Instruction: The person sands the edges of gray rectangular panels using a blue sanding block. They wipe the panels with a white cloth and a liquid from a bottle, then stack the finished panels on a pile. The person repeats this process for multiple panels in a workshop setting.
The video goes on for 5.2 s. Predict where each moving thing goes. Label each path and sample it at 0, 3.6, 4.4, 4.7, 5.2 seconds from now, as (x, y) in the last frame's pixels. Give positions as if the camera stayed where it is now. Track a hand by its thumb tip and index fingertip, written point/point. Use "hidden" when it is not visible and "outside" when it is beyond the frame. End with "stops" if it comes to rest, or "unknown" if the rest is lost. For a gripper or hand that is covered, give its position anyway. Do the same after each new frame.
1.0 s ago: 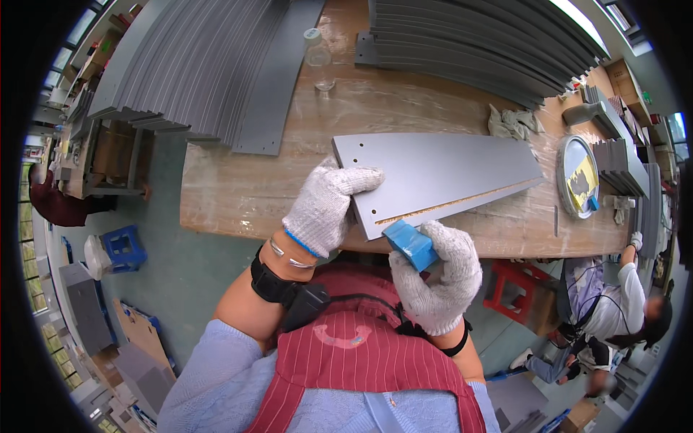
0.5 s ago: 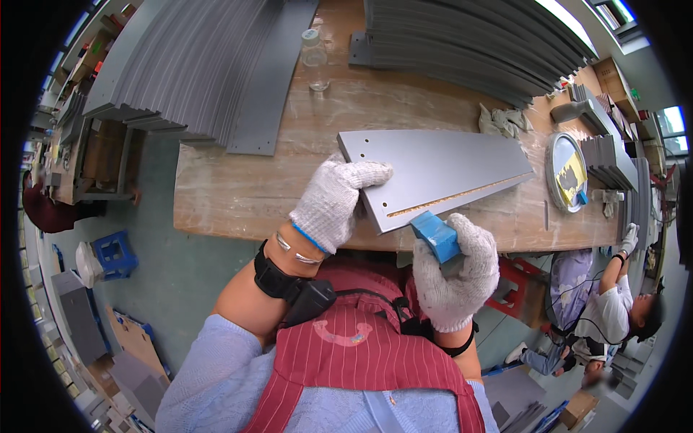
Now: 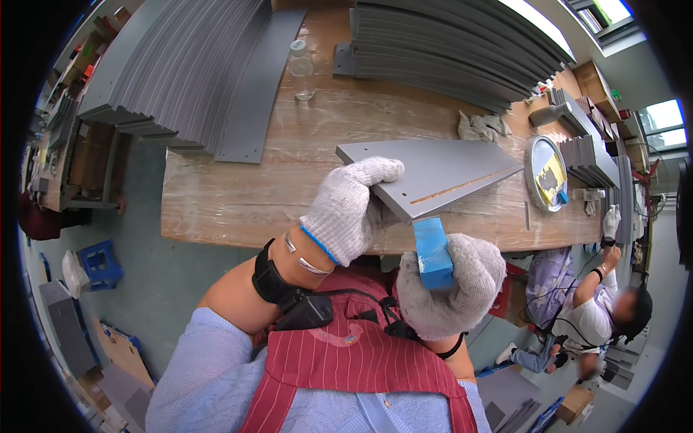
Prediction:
gray grooved panel: (439, 173) (464, 135) (437, 122) (422, 110) (427, 131)
blue sanding block: (432, 253) (556, 307) (440, 178) (399, 161) (428, 43)
left hand: (389, 163)/(395, 162) (366, 53)/(395, 56) (332, 100)/(398, 93) (327, 106)/(395, 94) (384, 136)/(373, 99)
right hand: (404, 256)/(453, 241) (544, 306)/(569, 307) (434, 201)/(445, 150) (402, 178)/(394, 131) (424, 55)/(431, 28)

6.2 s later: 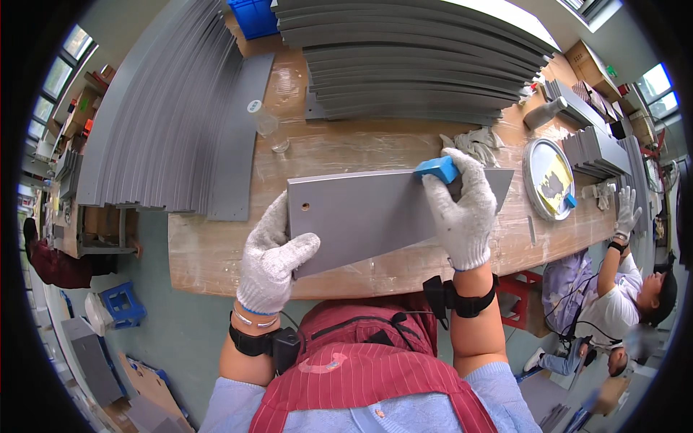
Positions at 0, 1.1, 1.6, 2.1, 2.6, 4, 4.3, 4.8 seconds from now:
gray grooved panel: (390, 214) (394, 215) (424, 208) (451, 200) (449, 208) (446, 207) (447, 205) (453, 203)
blue sanding block: (436, 170) (519, 171) (539, 176) (552, 169) (545, 173) (560, 207) (557, 207) (541, 210)
left hand: (313, 239)/(302, 187) (262, 235)/(241, 196) (306, 209)/(296, 193) (357, 193)/(355, 190) (354, 188)/(349, 192) (353, 178)/(347, 188) (355, 177)/(349, 186) (358, 175)/(354, 185)
right hand: (431, 175)/(449, 152) (515, 171)/(522, 168) (546, 176)/(541, 173) (558, 168)/(556, 167) (544, 173)/(545, 175) (556, 206)/(564, 205) (555, 207)/(563, 207) (536, 210)/(548, 207)

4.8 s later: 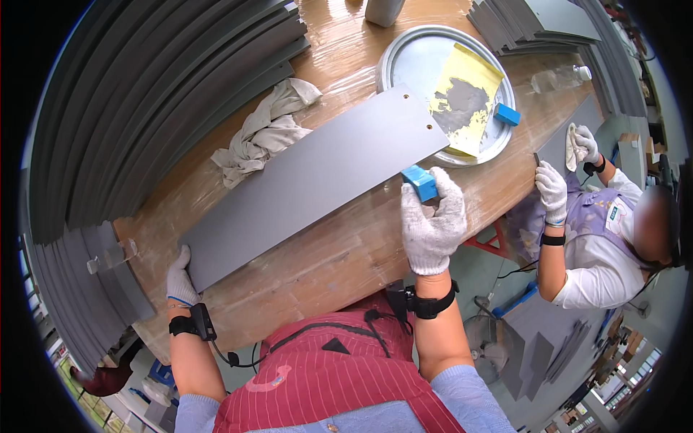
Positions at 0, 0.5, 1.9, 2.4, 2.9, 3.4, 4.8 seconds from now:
gray grooved panel: (323, 182) (315, 182) (203, 278) (205, 272) (258, 238) (282, 207) (228, 248)
blue sanding block: (420, 183) (306, 245) (224, 337) (210, 350) (245, 309) (484, 143) (467, 140)
white cloth: (265, 132) (265, 132) (265, 132) (265, 132) (265, 132) (265, 132) (158, 316)
left hand: (185, 243)/(196, 243) (188, 242)/(199, 242) (160, 287)/(174, 265) (162, 282)/(175, 261) (163, 278)/(178, 259) (161, 297)/(166, 274) (160, 348)/(159, 333)
right hand: (410, 185)/(436, 170) (308, 249)/(318, 230) (229, 338)/(212, 336) (216, 351)/(193, 350) (252, 309)/(244, 302) (472, 145)/(495, 134) (182, 328)/(159, 313)

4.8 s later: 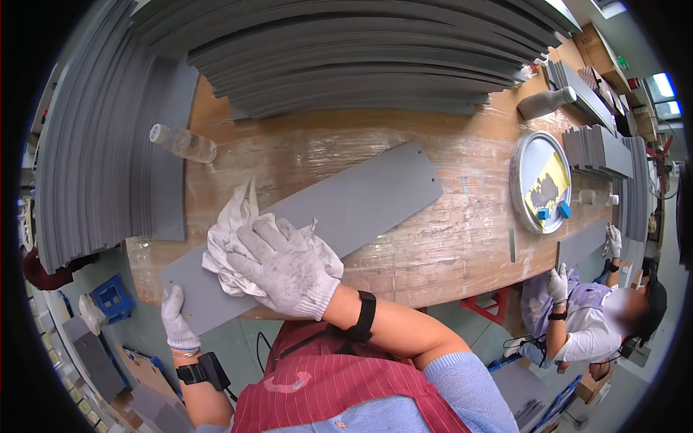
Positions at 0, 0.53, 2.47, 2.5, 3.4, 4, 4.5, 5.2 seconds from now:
gray grooved panel: (330, 214) (302, 238) (155, 236) (144, 205) (136, 160) (164, 150) (180, 143) hidden
white cloth: (251, 247) (463, 151) hidden hidden (488, 175) stops
left hand: (178, 288)/(180, 268) (157, 303)/(176, 278) (149, 363)/(143, 294) (165, 358)/(164, 280) (157, 272)/(165, 254) (163, 228)/(169, 218) (179, 237)/(188, 245) (135, 58)/(122, 40)
right hand: (267, 275)/(249, 244) (461, 146)/(459, 141) (282, 264)/(284, 213) (263, 239)/(265, 194) (140, 130)/(158, 109) (197, 212)/(211, 189) (193, 195)/(202, 175) (336, 222)/(333, 225)

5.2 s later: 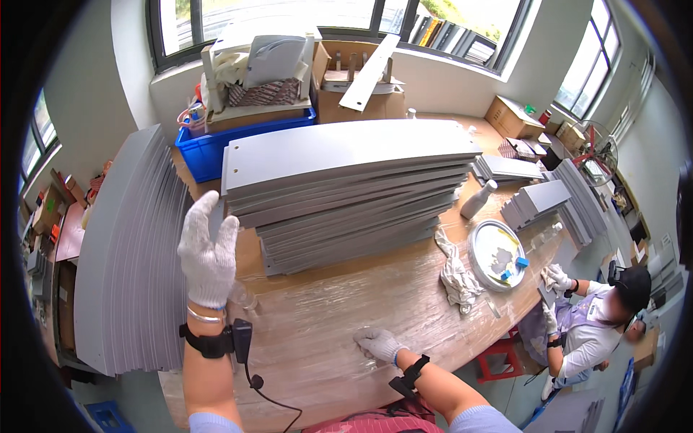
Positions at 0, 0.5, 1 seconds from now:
gray panel: (352, 146) (360, 153) (372, 177)
left hand: (233, 222)/(216, 200) (252, 202)/(240, 198) (270, 242)/(280, 236)
right hand: (357, 341)/(355, 344) (430, 270)/(423, 267) (440, 268)/(432, 264)

